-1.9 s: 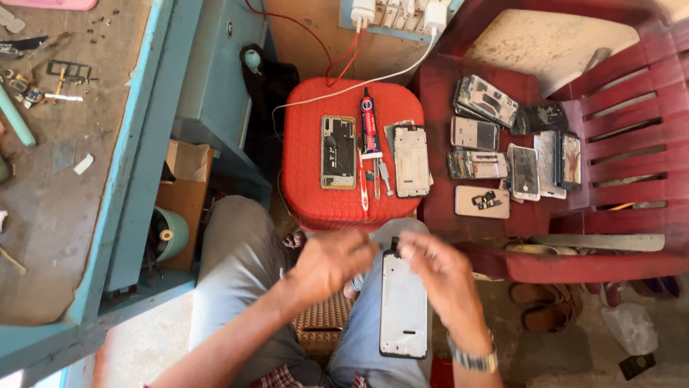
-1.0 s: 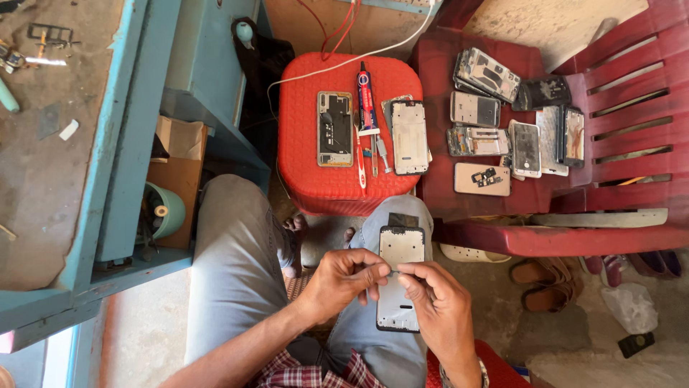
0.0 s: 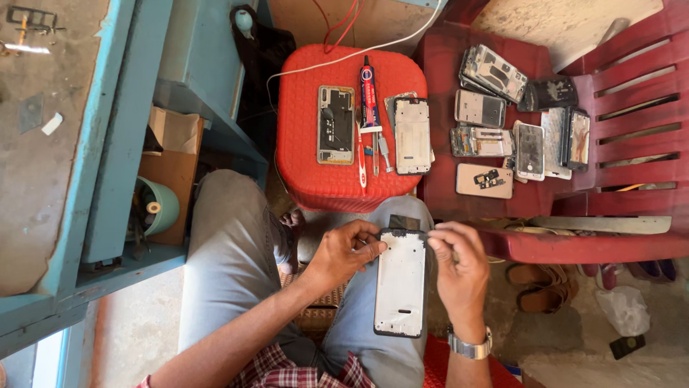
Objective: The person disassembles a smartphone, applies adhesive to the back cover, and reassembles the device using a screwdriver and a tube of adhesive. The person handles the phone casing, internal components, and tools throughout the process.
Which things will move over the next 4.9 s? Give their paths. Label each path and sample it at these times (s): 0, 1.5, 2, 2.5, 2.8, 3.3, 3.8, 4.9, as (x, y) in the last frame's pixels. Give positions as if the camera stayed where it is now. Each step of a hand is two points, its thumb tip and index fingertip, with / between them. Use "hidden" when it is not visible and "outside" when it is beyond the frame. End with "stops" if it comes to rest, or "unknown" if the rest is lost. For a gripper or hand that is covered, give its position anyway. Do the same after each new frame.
white phone display frame with black edges: (401, 282) (400, 283) (400, 282) (389, 295) (390, 304) (386, 321) (367, 361) (359, 372)
left hand: (383, 247)/(376, 235) (395, 234)/(385, 225) (393, 234)/(382, 229) (388, 248)/(378, 240) (385, 265)/(380, 248) (387, 278)/(380, 266) (366, 305)/(364, 298) (362, 323)/(365, 318)
right hand: (432, 239)/(435, 232) (410, 234)/(411, 225) (415, 236)/(422, 219) (400, 258)/(415, 230) (400, 261)/(412, 236) (398, 276)/(411, 253) (388, 316)/(388, 298) (380, 323)/(379, 309)

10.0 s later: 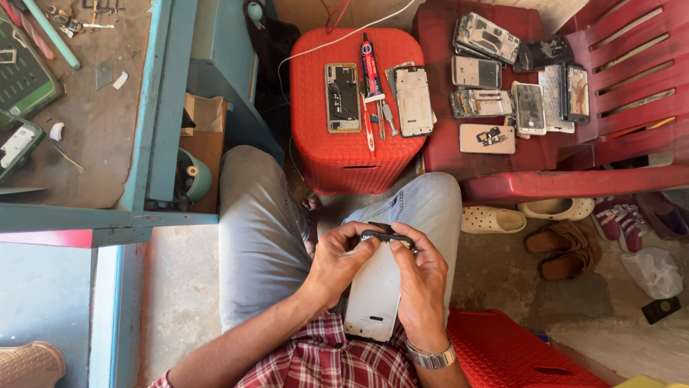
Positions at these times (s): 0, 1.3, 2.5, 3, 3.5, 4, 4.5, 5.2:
white phone display frame with black edges: (376, 287) (376, 276) (345, 243) (327, 221) (297, 213) (310, 196) (279, 193) (280, 205)
left hand: (375, 242)/(382, 236) (366, 225)/(373, 225) (345, 221)/(349, 206) (305, 195)/(316, 187) (269, 189)/(279, 179) (269, 169)/(278, 157) (268, 181)/(272, 159) (267, 191)/(277, 167)
right hand: (395, 244)/(393, 228) (404, 257)/(411, 243) (363, 240)/(360, 234) (350, 219)/(350, 206) (334, 221)/(332, 216) (351, 205)/(349, 197) (349, 160)/(350, 152) (314, 203)/(317, 191)

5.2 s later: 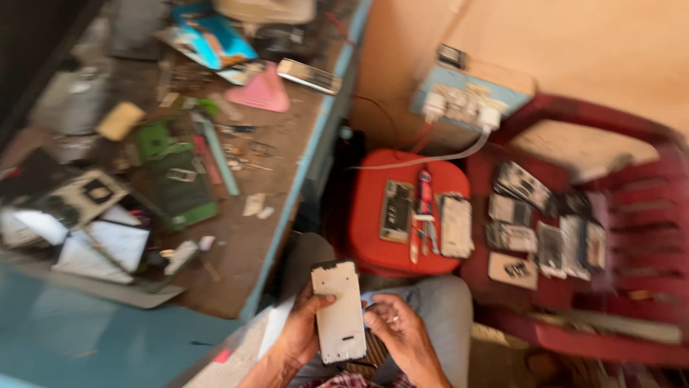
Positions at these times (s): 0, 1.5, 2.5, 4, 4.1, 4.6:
white phone display frame with black edges: (339, 313) (387, 328) (372, 317) (357, 305) stops
metal tweezers: (425, 238) (425, 238) (425, 238) (423, 239) (425, 239) (453, 234)
left hand: (332, 299)/(341, 272) (389, 319)/(404, 312) (371, 306)/(383, 300) (332, 293)/(333, 288) stops
right hand: (368, 315)/(371, 301) (417, 300)/(417, 282) (407, 317)/(408, 282) (418, 251)/(424, 255) (420, 249)/(426, 253) (460, 236)/(461, 237)

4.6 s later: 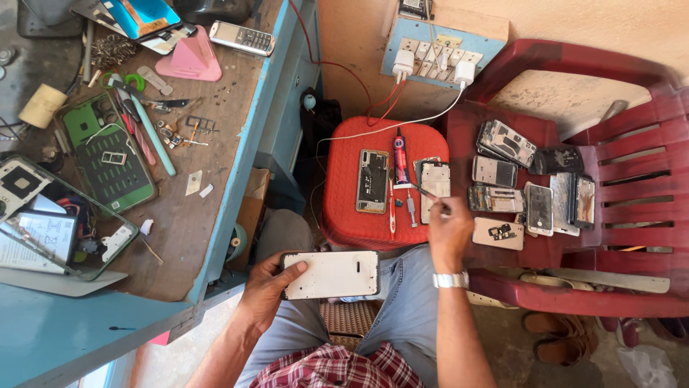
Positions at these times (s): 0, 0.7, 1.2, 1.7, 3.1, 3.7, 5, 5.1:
white phone display frame with black edges: (331, 275) (386, 296) (408, 329) (410, 356) (432, 324) stops
metal tweezers: (431, 197) (452, 337) outside outside (422, 358) (427, 355) (422, 353) (421, 353)
left hand: (303, 265)/(306, 260) (362, 285)/(363, 282) (383, 313)/(386, 308) (384, 344)/(387, 332) (402, 328)/(408, 321) stops
right hand: (438, 199)/(440, 200) (476, 311)/(472, 293) (508, 387)/(495, 361) outside/(482, 380) (406, 336)/(407, 323) stops

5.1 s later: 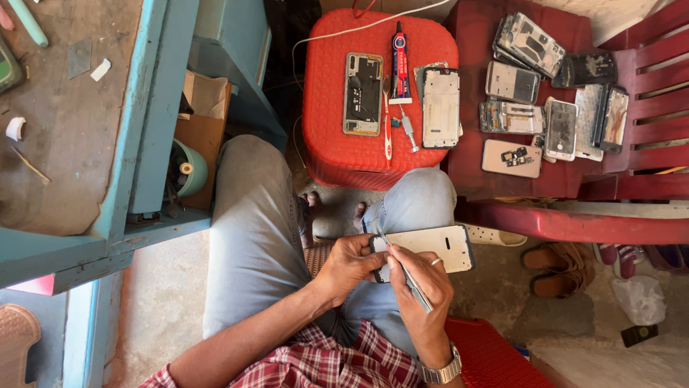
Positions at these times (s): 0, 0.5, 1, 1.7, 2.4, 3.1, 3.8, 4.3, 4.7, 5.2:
metal tweezers: (407, 275) (411, 275) (414, 276) (455, 272) (465, 272) (475, 271) (394, 286) (394, 277) (391, 276) (400, 273)
right hand: (391, 259)/(394, 244) (394, 259)/(397, 244) (396, 259)/(400, 243) (440, 255)/(447, 242) (449, 254)/(455, 240) (466, 253)/(473, 240) (382, 261)/(388, 243) (379, 256)/(380, 241) (376, 257)/(377, 242) (378, 261)/(376, 248)

